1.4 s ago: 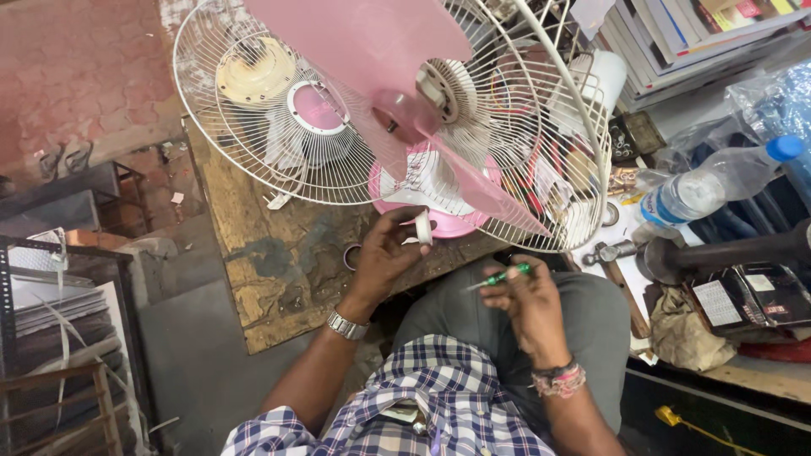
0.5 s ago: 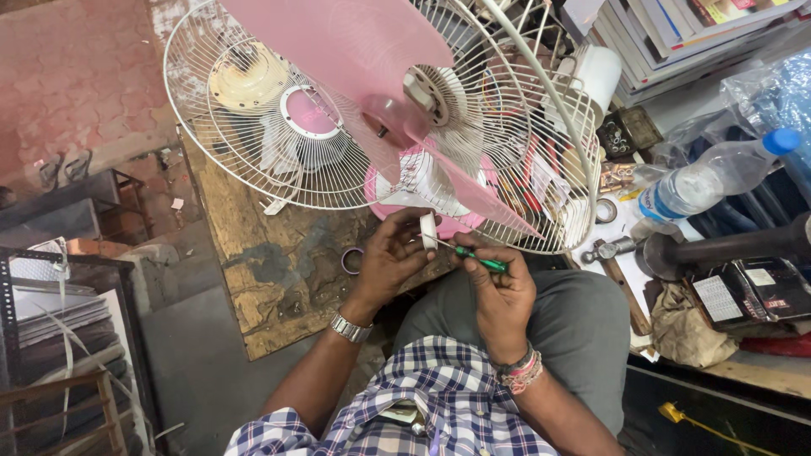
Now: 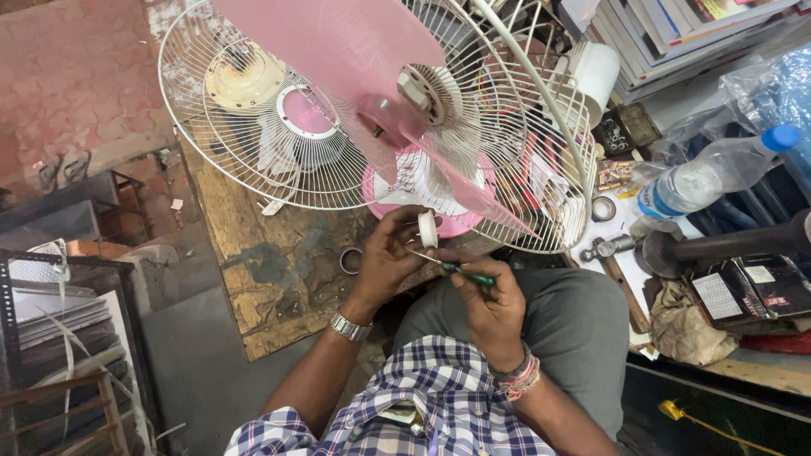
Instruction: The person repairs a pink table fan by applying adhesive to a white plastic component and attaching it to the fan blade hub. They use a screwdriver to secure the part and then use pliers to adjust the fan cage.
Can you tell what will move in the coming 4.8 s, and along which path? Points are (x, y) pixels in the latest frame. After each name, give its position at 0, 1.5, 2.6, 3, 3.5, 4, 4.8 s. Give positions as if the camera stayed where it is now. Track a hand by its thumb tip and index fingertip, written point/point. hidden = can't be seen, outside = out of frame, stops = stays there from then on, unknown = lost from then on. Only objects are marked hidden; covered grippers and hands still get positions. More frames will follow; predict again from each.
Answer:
green-handled screwdriver: (454, 267) (472, 265) (469, 265) (467, 267) (475, 263) (470, 267) (467, 266)
right hand: (457, 280)/(464, 269) (472, 274)/(483, 260) (467, 275)/(479, 260) (466, 276)/(478, 261) (473, 271)/(485, 258) (469, 273)/(479, 261) (468, 275)/(478, 262)

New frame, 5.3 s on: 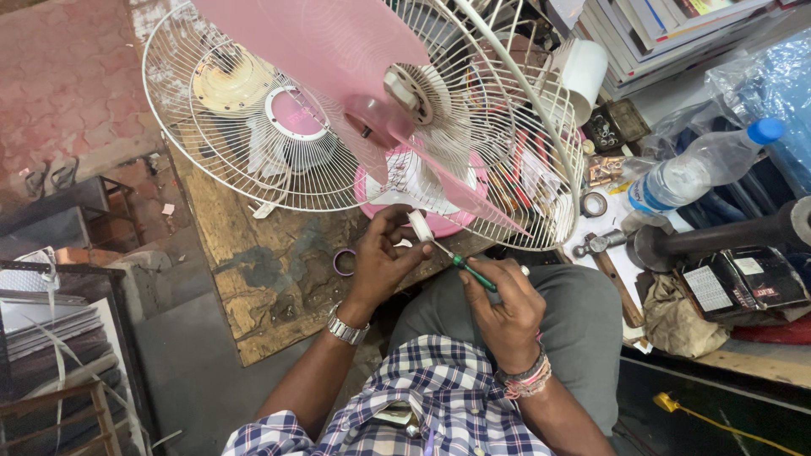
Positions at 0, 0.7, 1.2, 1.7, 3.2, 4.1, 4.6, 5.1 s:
left hand: (427, 247)/(410, 209) (407, 228)/(413, 207) (403, 226)/(409, 206) (410, 229)/(410, 207) (406, 227)/(412, 210) (390, 213)/(416, 215) (401, 212)/(432, 214) (405, 216)/(429, 215)

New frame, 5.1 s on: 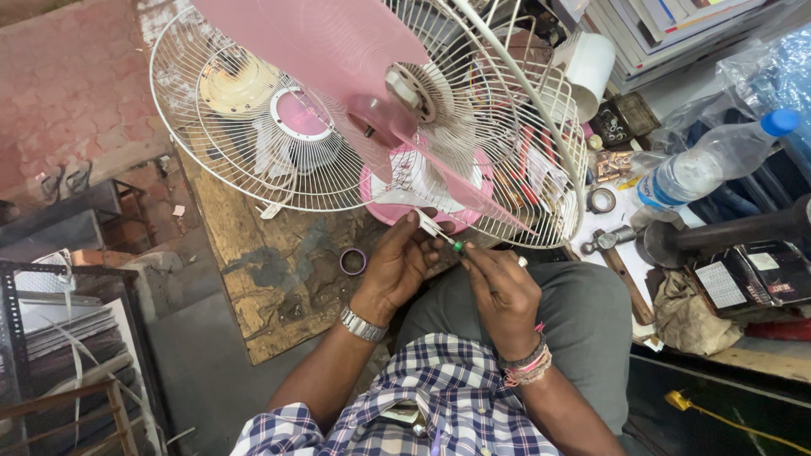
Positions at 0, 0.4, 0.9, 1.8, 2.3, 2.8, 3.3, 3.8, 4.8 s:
left hand: (408, 214)/(431, 213) (398, 209)/(423, 211) (399, 210)/(431, 215) (394, 207)/(438, 222) (393, 204)/(441, 222) (391, 205)/(438, 221) (394, 205)/(441, 223) (401, 208)/(451, 225) (394, 207)/(444, 221)

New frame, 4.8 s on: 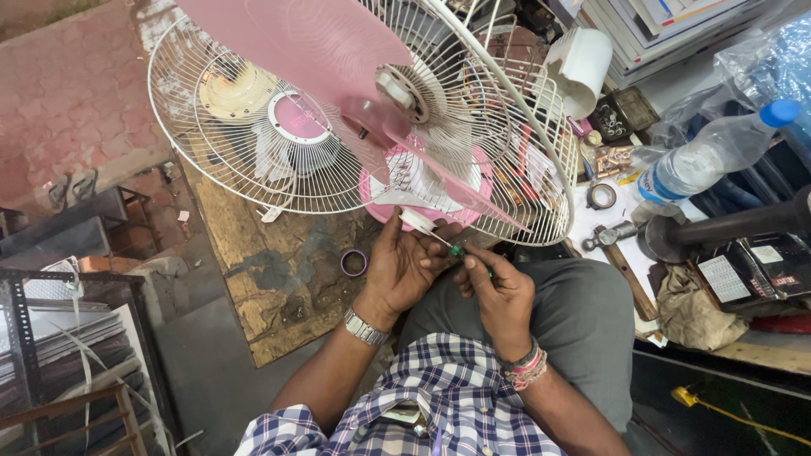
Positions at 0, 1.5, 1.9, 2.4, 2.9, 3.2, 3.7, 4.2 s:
white tape roll: (417, 220) (425, 225) (430, 227) (433, 229) (413, 221) (404, 218) stops
green-handled screwdriver: (456, 251) (463, 246) (462, 248) (467, 247) (469, 247) (467, 243) (430, 266) (427, 252)
left hand: (393, 208)/(443, 221) (404, 207)/(440, 221) (413, 213)/(436, 218) (421, 222)/(438, 212) (423, 239)/(413, 196) (415, 238)/(401, 192) (375, 208)/(403, 206) (377, 208)/(410, 215)
right hand: (470, 263)/(466, 247) (483, 246)/(471, 248) (482, 245)/(472, 253) (491, 246)/(474, 243) (494, 244)/(475, 243) (491, 243)/(474, 240) (441, 270)/(437, 264) (440, 266)/(434, 256)

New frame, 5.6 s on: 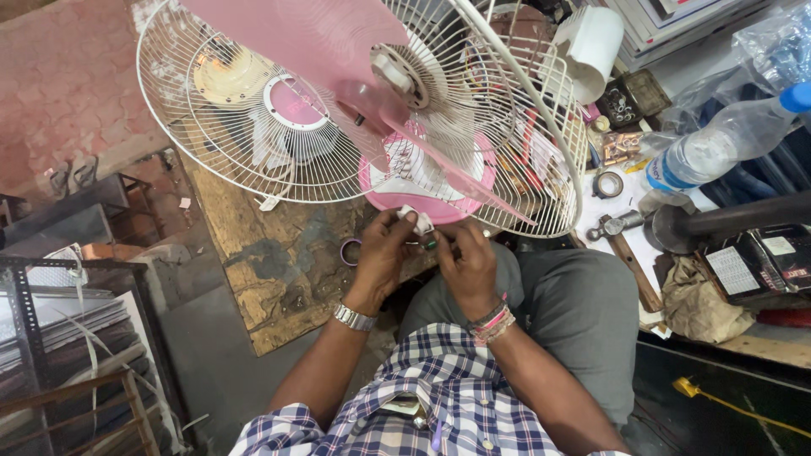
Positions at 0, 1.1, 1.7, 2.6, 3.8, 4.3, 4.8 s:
white tape roll: (414, 220) (390, 213) (431, 246) (441, 230) (442, 193) (452, 192) (435, 213)
left hand: (411, 217)/(415, 213) (401, 230)/(388, 191) (424, 274)/(432, 211) (362, 220)/(367, 218) (350, 130)/(332, 113) (349, 133)/(337, 117) (360, 126)/(339, 120)
right hand: (438, 234)/(445, 231) (444, 254)/(443, 247) (456, 253)/(450, 221) (457, 240)/(468, 222) (438, 210)/(405, 170) (453, 212)/(412, 168) (446, 208)/(414, 165)

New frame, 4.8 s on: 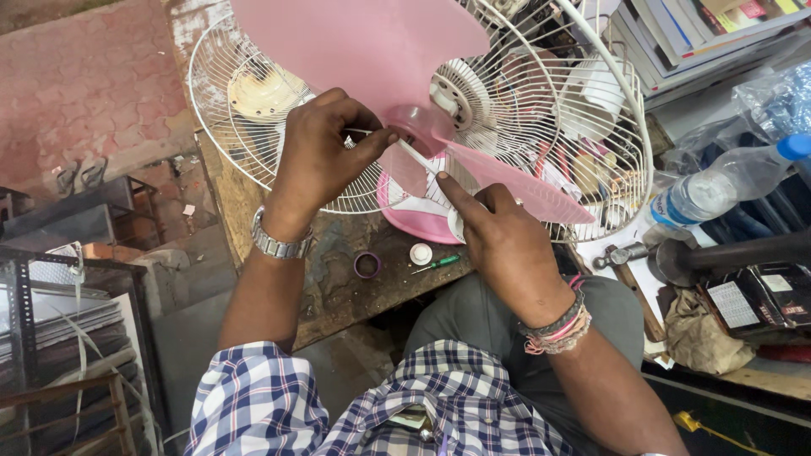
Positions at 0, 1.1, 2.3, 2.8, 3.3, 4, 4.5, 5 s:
white tape roll: (457, 224) (437, 225) (435, 230) stops
left hand: (395, 137)/(376, 130) (384, 123)/(363, 127) (388, 135)/(385, 130) (405, 158)/(406, 139) (381, 136)/(384, 129) (409, 164)/(405, 145) (403, 164)/(398, 145) (387, 171)/(381, 160)
right hand: (467, 221)/(443, 177) (445, 217)/(427, 169) (443, 222)/(423, 169) (440, 225)/(423, 168) stops

